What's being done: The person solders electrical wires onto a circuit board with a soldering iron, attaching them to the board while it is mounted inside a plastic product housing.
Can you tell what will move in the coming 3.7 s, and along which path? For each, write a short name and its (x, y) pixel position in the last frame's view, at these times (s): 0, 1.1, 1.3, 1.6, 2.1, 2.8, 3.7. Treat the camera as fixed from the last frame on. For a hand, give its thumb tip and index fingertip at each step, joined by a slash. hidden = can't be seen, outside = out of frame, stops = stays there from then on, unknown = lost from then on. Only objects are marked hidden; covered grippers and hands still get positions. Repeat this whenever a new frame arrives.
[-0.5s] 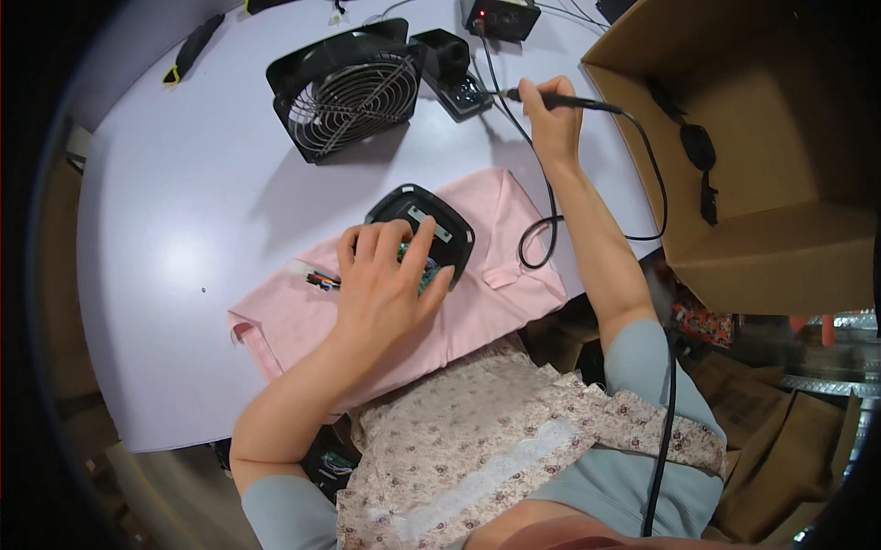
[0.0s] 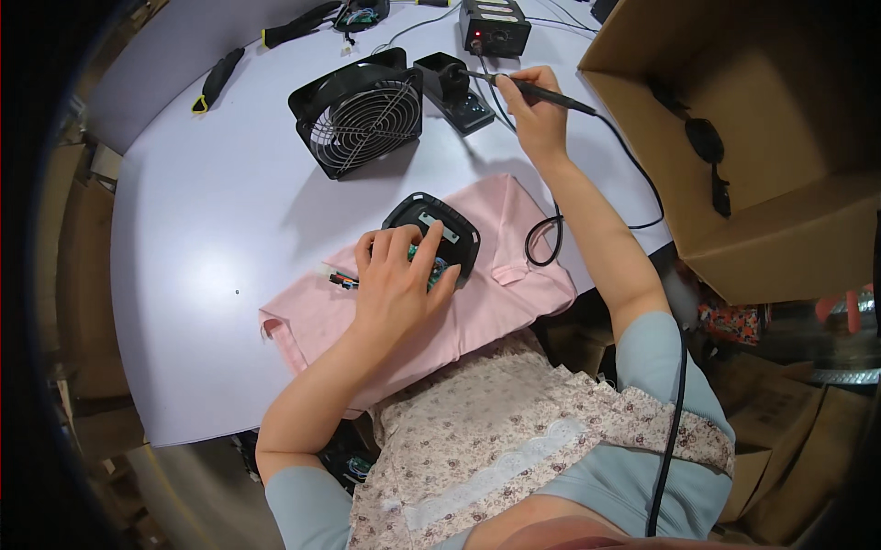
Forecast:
black soldering iron: (531, 89) (533, 102) (534, 100) (539, 91) (473, 71) (482, 72) (482, 72)
right hand: (499, 81)/(512, 84) (501, 99)/(520, 106) (507, 95)/(523, 105) (511, 81)/(527, 94) (450, 64)/(465, 72) (591, 32)/(573, 40) (505, 47)/(490, 44)

